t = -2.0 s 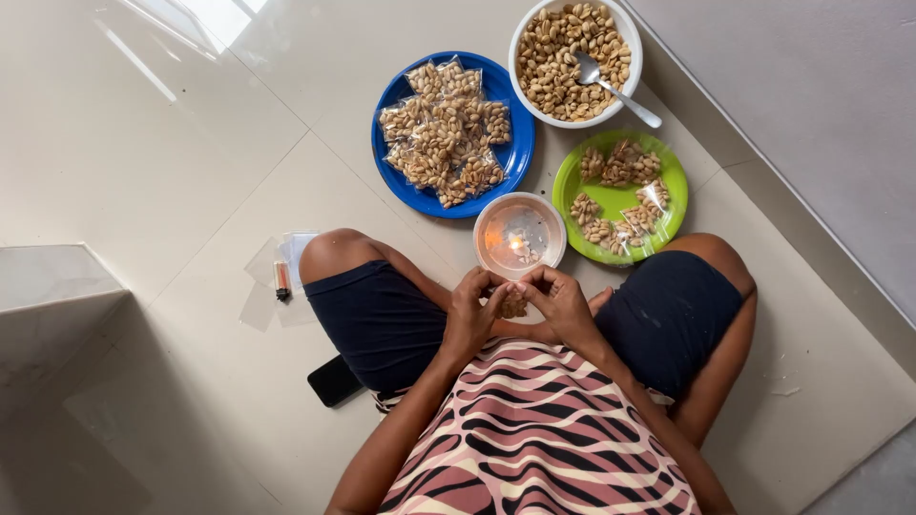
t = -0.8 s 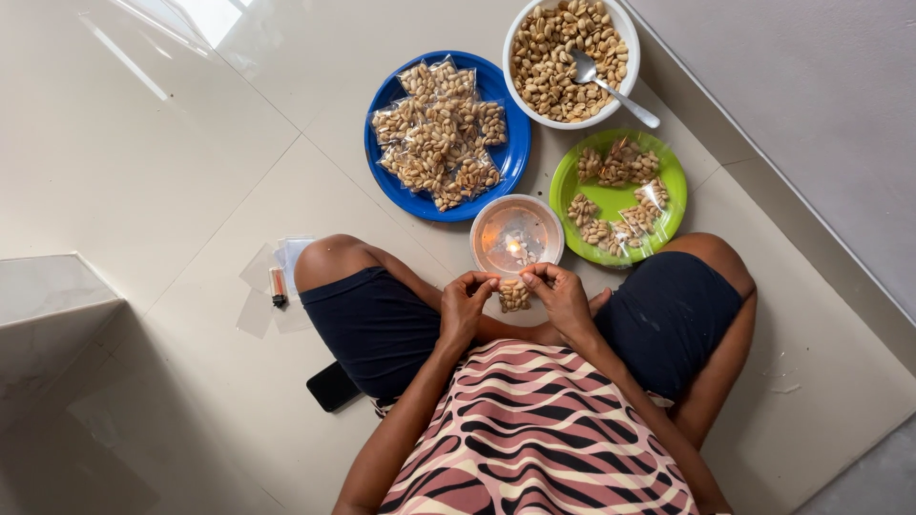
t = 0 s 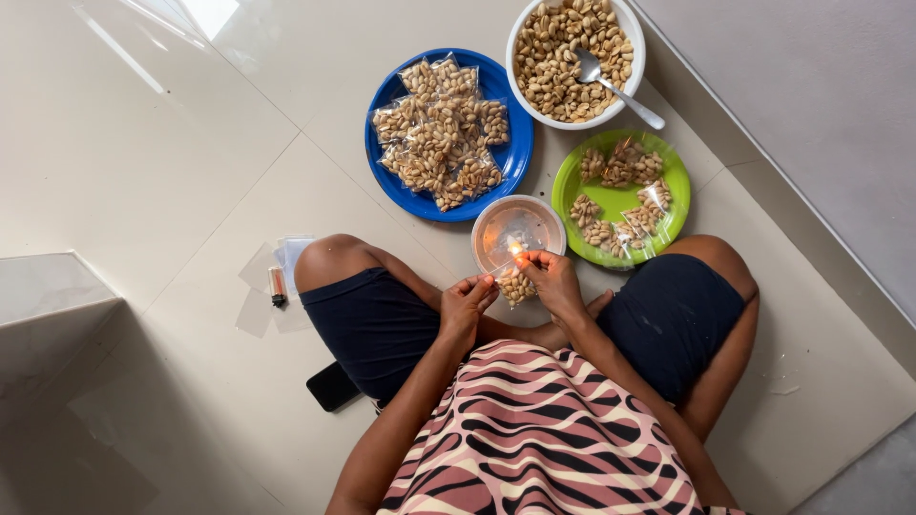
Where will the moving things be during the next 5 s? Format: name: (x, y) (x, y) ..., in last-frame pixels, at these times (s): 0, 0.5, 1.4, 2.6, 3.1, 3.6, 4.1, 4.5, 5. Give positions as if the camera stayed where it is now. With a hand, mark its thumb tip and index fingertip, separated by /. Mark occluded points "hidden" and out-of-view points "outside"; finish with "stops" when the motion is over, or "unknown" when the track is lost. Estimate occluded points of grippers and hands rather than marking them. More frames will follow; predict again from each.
small clear packet of peanuts: (515, 285) (517, 280) (523, 273) (534, 271) (538, 269) (510, 296) (504, 310) (491, 303) (493, 300)
left hand: (491, 277)/(490, 278) (491, 275)/(490, 277) (499, 267)/(497, 267) (509, 261)/(508, 262) (513, 259)/(512, 261) (498, 284)/(494, 285) (495, 293)/(494, 292) (478, 300)/(475, 299) (502, 306)/(492, 297)
right hand: (516, 261)/(517, 262) (515, 257)/(518, 258) (526, 251)/(527, 251) (542, 248)/(542, 249) (547, 247)/(547, 249) (525, 280)/(522, 275) (511, 292)/(510, 297) (489, 328)/(504, 286) (501, 310)/(498, 301)

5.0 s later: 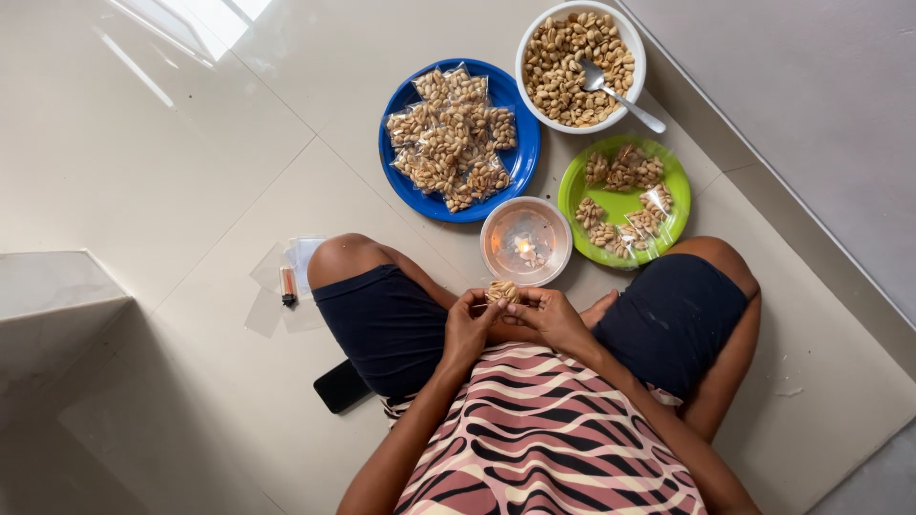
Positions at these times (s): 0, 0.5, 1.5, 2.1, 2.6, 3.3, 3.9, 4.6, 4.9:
small clear packet of peanuts: (501, 295) (502, 298) (505, 297) (480, 267) (489, 172) (507, 145) stops
small clear packet of peanuts: (620, 175) (620, 175) (620, 175) (620, 175) (620, 175) (620, 175) (624, 175) (593, 254) (524, 312)
left hand: (508, 304)/(498, 295) (511, 308)/(501, 300) (499, 289)/(496, 294) (483, 267)/(474, 265) (485, 181)/(467, 172) (464, 278)/(463, 284) (469, 284)/(473, 284) (517, 306)/(509, 265) (530, 312)/(525, 296)
right hand: (508, 307)/(504, 299) (509, 296)/(509, 306) (505, 306)/(523, 319) (505, 327)/(503, 332) (500, 333)/(499, 333) (568, 293)/(565, 304) (638, 172)/(639, 151) (590, 261)/(592, 263) (530, 307)/(529, 304)

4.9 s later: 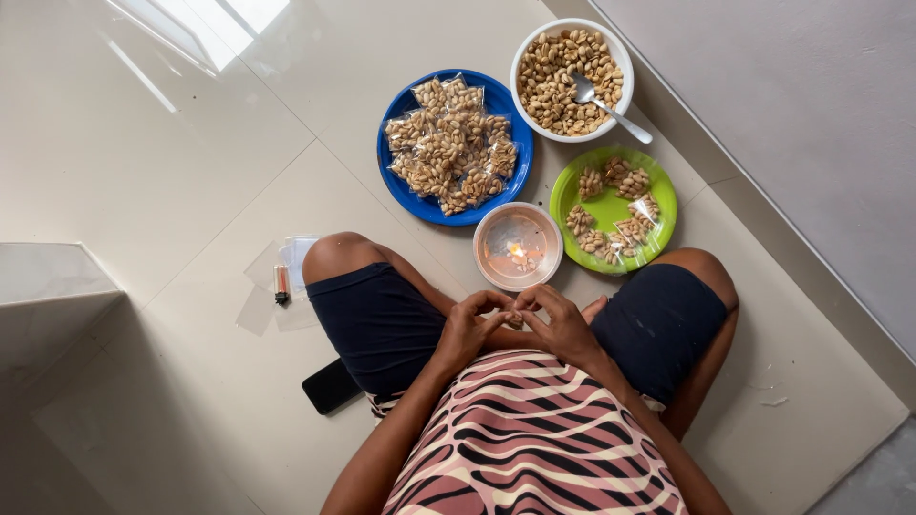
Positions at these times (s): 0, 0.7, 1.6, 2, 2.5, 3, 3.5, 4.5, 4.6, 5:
small clear packet of peanuts: (512, 318) (507, 306) (510, 315) (510, 309) (507, 309) (505, 303) stops
left hand: (518, 318)/(513, 303) (505, 291)/(510, 291) (501, 290)/(505, 286) (502, 297)/(504, 292) stops
right hand: (518, 313)/(517, 310) (521, 289)/(516, 287) (518, 292)/(520, 286) (521, 296)/(519, 292) (518, 297)/(515, 295) (516, 296)/(512, 288) (516, 293)/(517, 297) (515, 291)/(515, 287) (504, 303)/(509, 294) (509, 296)/(510, 294)

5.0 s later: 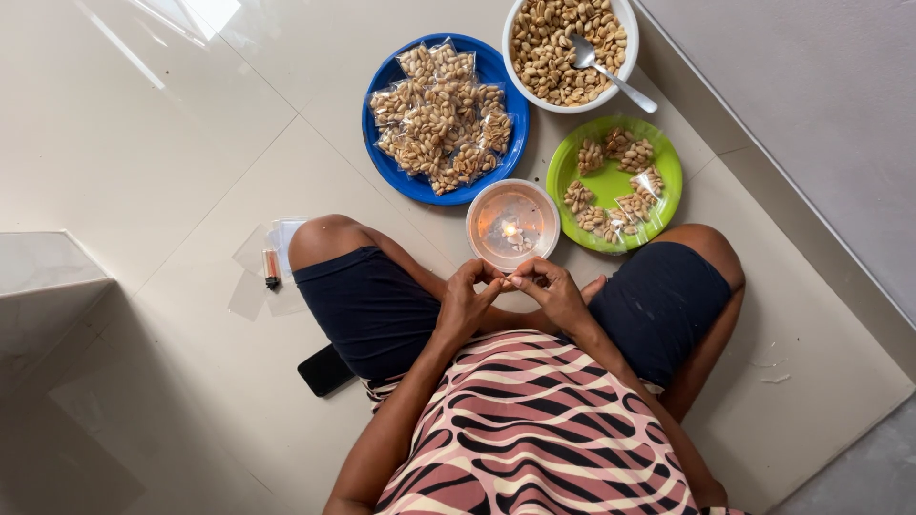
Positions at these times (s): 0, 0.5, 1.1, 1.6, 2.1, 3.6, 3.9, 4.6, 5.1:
small clear packet of peanuts: (507, 283) (511, 264) (505, 280) (506, 281) (511, 274) (518, 264) (518, 262) (524, 259) (527, 256)
left hand: (504, 282)/(503, 280) (482, 274)/(480, 271) (499, 282)/(499, 280) (501, 280)/(500, 279) (497, 274)/(495, 273) (497, 258)/(469, 246) (496, 257)/(468, 246) (504, 253)/(474, 237) (508, 249)/(477, 234)
right hand: (509, 281)/(509, 279) (537, 263)/(530, 257) (518, 273)/(516, 268) (519, 273)/(516, 268) (518, 266)/(519, 266) (516, 241)/(521, 242) (517, 241)/(522, 240) (529, 238)/(532, 237) (533, 237)/(535, 236)

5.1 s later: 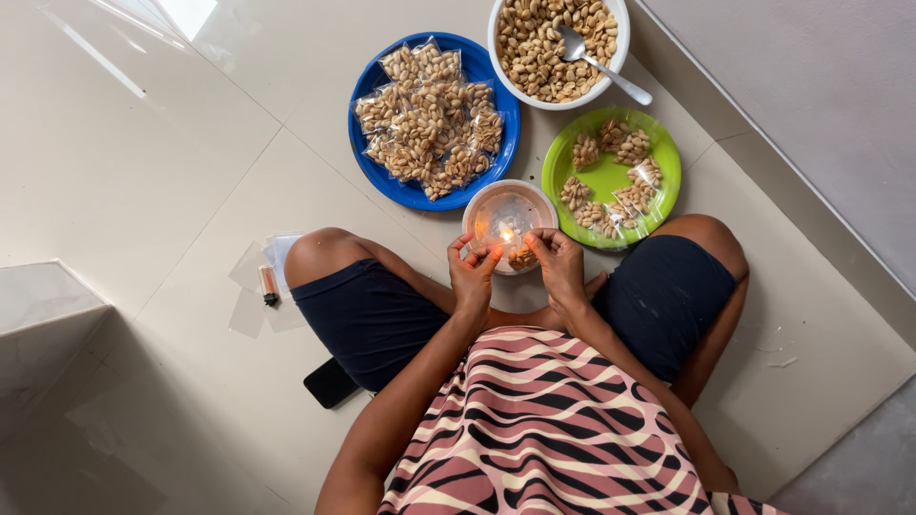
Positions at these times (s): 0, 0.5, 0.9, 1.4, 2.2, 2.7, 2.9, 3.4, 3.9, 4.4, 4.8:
small clear packet of peanuts: (521, 255) (522, 251) (526, 250) (522, 252) (517, 257) (519, 253) (519, 253) (497, 265) (487, 279) (474, 276) (488, 282)
left hand: (502, 249)/(469, 234) (504, 245)/(470, 233) (505, 242)/(472, 231) (502, 243)/(467, 233) (497, 243)/(461, 228) (501, 239)/(466, 227) (501, 239)/(466, 227) (485, 262)/(452, 239) (480, 280)/(453, 245) (447, 265)/(414, 246) (476, 279)/(454, 261)
right hand: (525, 236)/(527, 234) (530, 234)/(533, 234) (536, 234)/(537, 234) (531, 236)/(532, 236) (530, 242)/(532, 243) (536, 242)/(538, 242) (536, 243)/(537, 243) (514, 263)/(514, 252) (495, 283)/(498, 279) (469, 309)/(484, 258) (491, 293)/(486, 274)

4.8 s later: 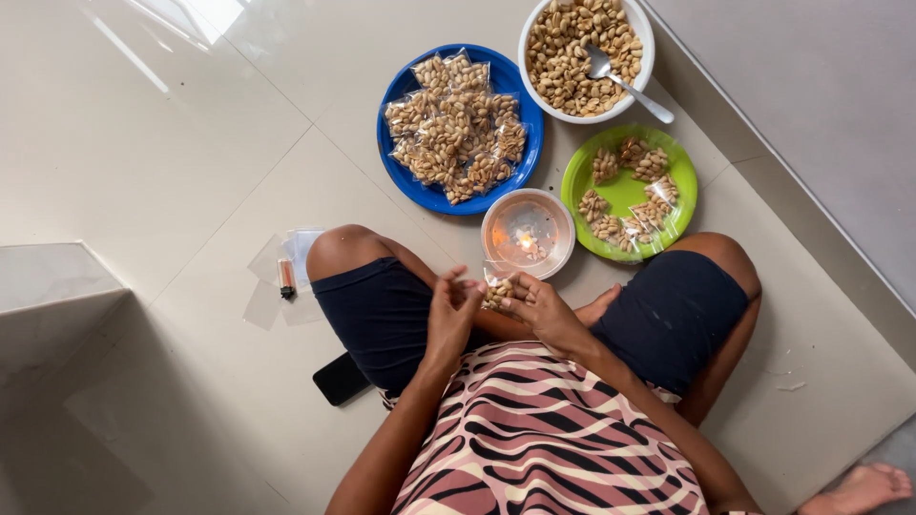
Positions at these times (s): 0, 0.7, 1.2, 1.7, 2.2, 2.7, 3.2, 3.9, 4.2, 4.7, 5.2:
small clear packet of peanuts: (498, 290) (488, 286) (493, 298) (485, 295) (467, 260) (468, 176) (479, 180) stops
small clear packet of peanuts: (650, 213) (650, 213) (650, 213) (650, 213) (650, 213) (650, 213) (650, 213) (652, 229) (544, 296) (515, 305) (511, 304)
left hand: (486, 287)/(465, 268) (494, 292)/(488, 281) (499, 295)/(498, 291) (484, 282)/(486, 291) (462, 247)/(469, 257) (471, 187)/(444, 169) (487, 306)/(491, 289) (506, 305)/(514, 288) (542, 328)/(539, 285) (506, 292)/(510, 281) (509, 285)/(510, 282)
right hand: (501, 301)/(496, 281) (491, 294)/(495, 298) (500, 284)/(498, 305) (489, 308)/(499, 329) (492, 320)/(497, 321) (497, 321)/(499, 323) (583, 269)/(581, 271) (638, 240)/(646, 238) (542, 296)/(551, 296) (520, 292)/(521, 290) (512, 290)/(516, 278)

